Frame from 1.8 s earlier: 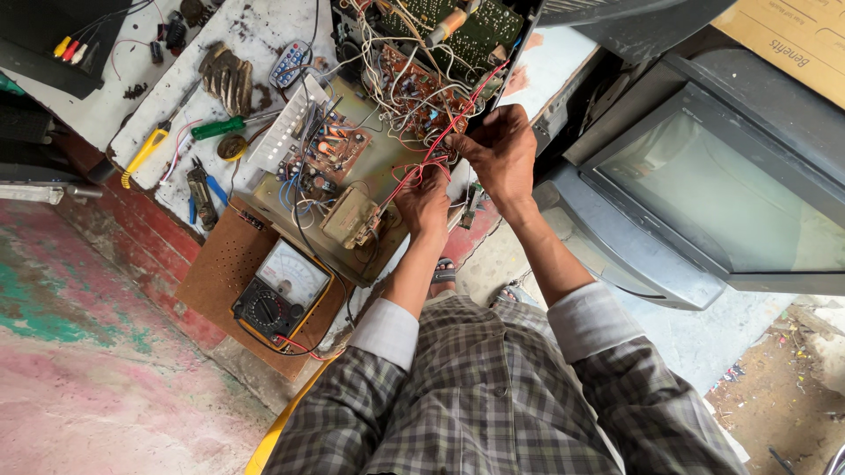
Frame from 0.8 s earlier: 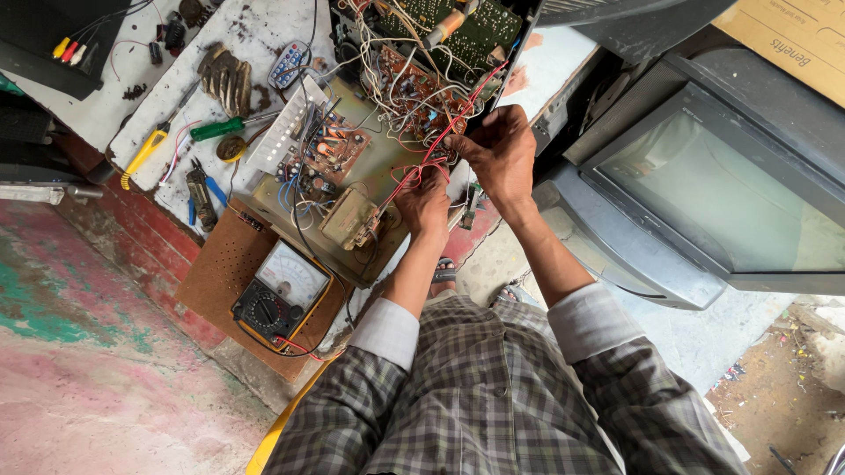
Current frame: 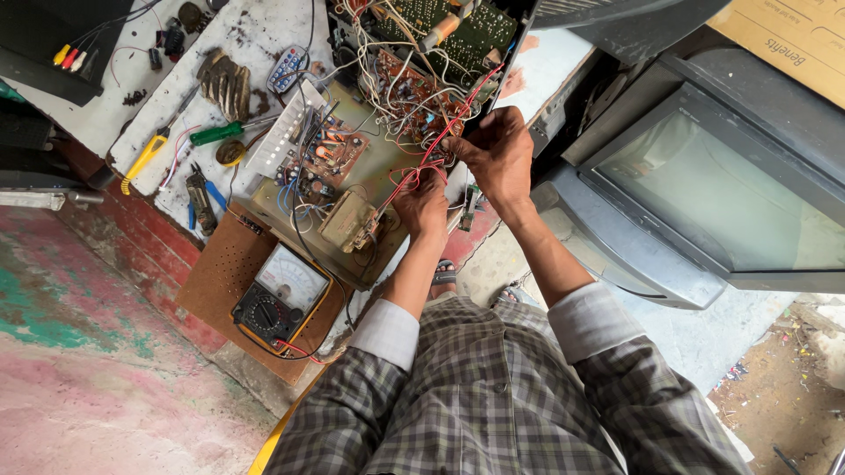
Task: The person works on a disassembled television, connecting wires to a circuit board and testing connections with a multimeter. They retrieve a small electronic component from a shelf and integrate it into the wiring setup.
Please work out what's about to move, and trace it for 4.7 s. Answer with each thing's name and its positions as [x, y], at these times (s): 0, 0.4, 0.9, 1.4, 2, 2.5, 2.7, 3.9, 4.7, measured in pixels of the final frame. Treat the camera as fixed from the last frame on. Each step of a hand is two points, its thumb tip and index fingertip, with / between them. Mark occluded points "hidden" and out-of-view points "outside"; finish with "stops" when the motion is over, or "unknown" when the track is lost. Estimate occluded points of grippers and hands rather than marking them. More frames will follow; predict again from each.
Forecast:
right hand: [447, 139]/[485, 130] [447, 140]/[485, 129] [446, 139]/[485, 130] [447, 140]/[485, 129] [447, 139]/[485, 129] [470, 142]/[484, 142] [486, 137]/[487, 134] [492, 120]/[485, 126] [485, 135]/[489, 147]

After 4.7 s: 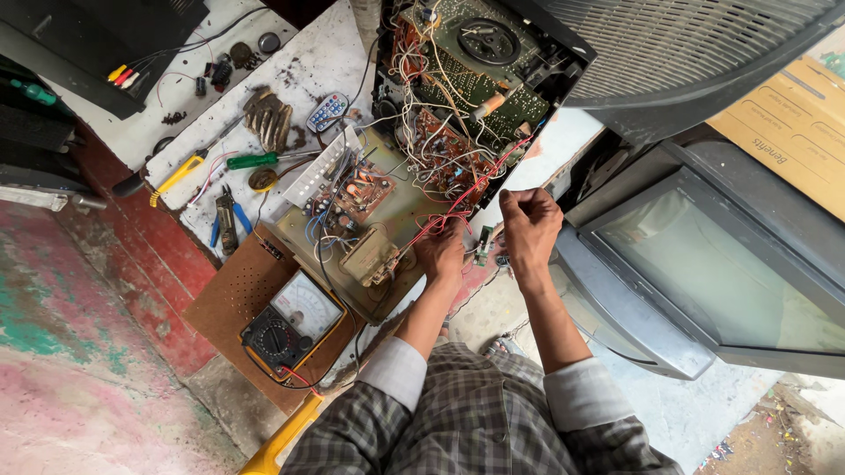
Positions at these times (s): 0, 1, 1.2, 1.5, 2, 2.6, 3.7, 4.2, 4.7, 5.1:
right hand: [506, 192]/[509, 202] [513, 185]/[515, 179] [516, 183]/[515, 183] [516, 184]/[515, 184] [506, 184]/[511, 184] [503, 182]/[506, 176] [501, 182]/[506, 174] [503, 179]/[505, 183] stops

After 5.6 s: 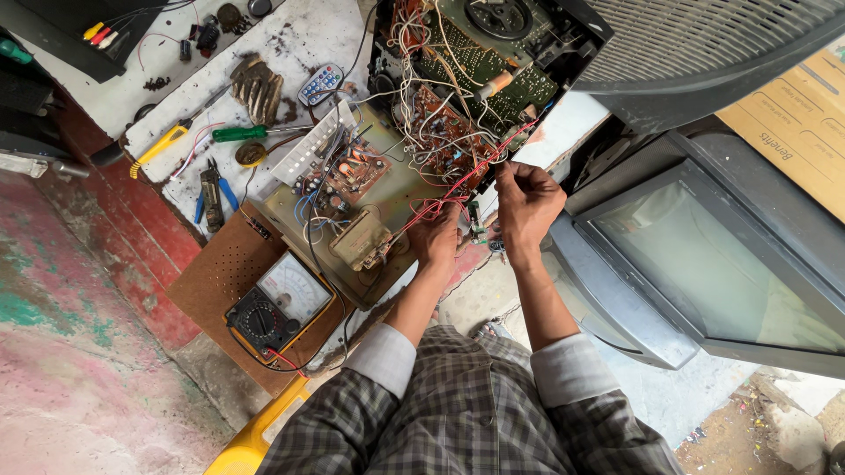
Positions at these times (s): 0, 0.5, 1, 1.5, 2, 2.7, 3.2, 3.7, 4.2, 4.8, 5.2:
small green circuit module with white wires: [475, 222] [475, 222] [476, 217] [482, 225] [476, 220] [474, 220] [474, 220] [474, 219] [473, 219] [472, 216] [460, 208]
left hand: [457, 201]/[448, 202] [457, 201]/[447, 202] [461, 211]/[459, 209] [466, 228]/[469, 221] [460, 210]/[459, 209] [456, 203]/[454, 202] [457, 202]/[456, 203] [457, 202]/[455, 200] [457, 205]/[455, 205] [454, 215]/[449, 211] [447, 215]/[446, 209]
right hand: [503, 164]/[504, 169] [505, 164]/[525, 148] [505, 163]/[527, 139] stops

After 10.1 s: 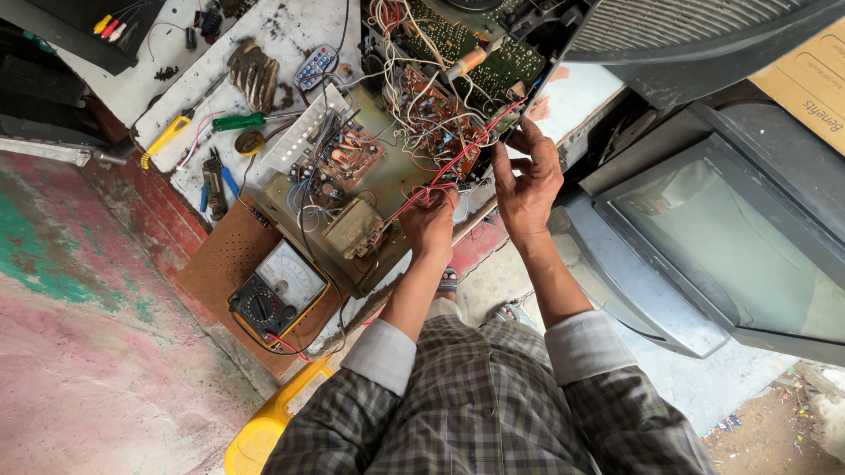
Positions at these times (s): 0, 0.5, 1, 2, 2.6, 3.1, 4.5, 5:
small green circuit module with white wires: hidden hidden hidden hidden [483, 277] [472, 313] [222, 253] [194, 222]
left hand: [448, 187]/[444, 193] [452, 187]/[444, 197] [454, 187]/[444, 195] [448, 191]/[443, 192] [467, 274]/[465, 276] [447, 312]/[448, 315] [147, 277]/[157, 270] [156, 264]/[160, 235]
right hand: [497, 146]/[520, 118] [497, 146]/[520, 117] [498, 147]/[522, 117] [501, 155]/[523, 135] [523, 265]/[526, 261] [512, 301]/[502, 285] [220, 272]/[224, 245] [183, 243]/[193, 220]

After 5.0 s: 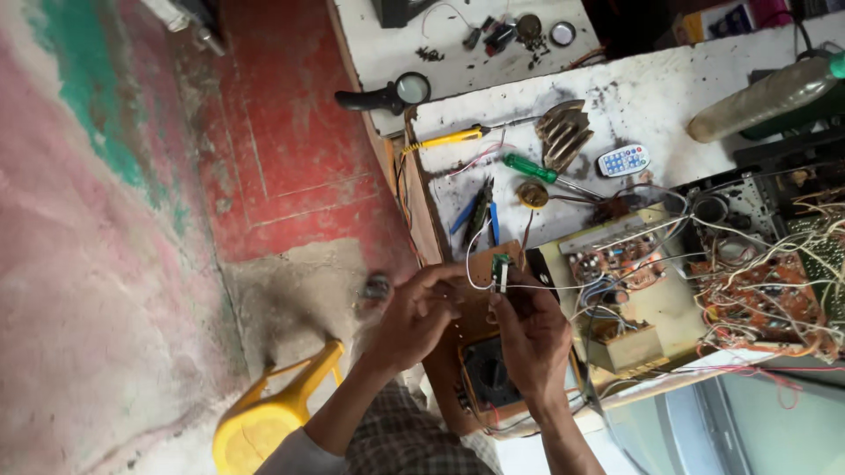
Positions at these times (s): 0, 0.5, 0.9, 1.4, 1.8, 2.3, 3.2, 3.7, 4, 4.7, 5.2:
small remote control with blue buttons: [623, 161] [623, 161] [623, 161] [632, 139] [640, 117] [498, 92] [496, 99] [494, 127] [500, 136] [521, 109] [541, 111]
small green circuit module with white wires: [502, 273] [422, 203] [402, 127] [412, 91] [459, 107] stops
left hand: [452, 300]/[464, 269] [423, 221]/[442, 191] [405, 138]/[412, 118] [418, 102]/[423, 87] [461, 122]/[467, 88] [488, 98]/[492, 111] [502, 86]/[529, 80] [499, 125]/[526, 110] [506, 134]/[530, 125] [528, 112]/[552, 86] [547, 109]/[570, 92]
right hand: [497, 296]/[508, 273] [404, 229]/[431, 204] [588, 159]/[591, 160] [605, 162]/[635, 164] [611, 135]/[648, 136] [476, 116]/[540, 114] [487, 156]/[498, 155] [487, 173]/[490, 167] [490, 177]/[491, 180] [498, 159]/[505, 160] [515, 169]/[537, 171]

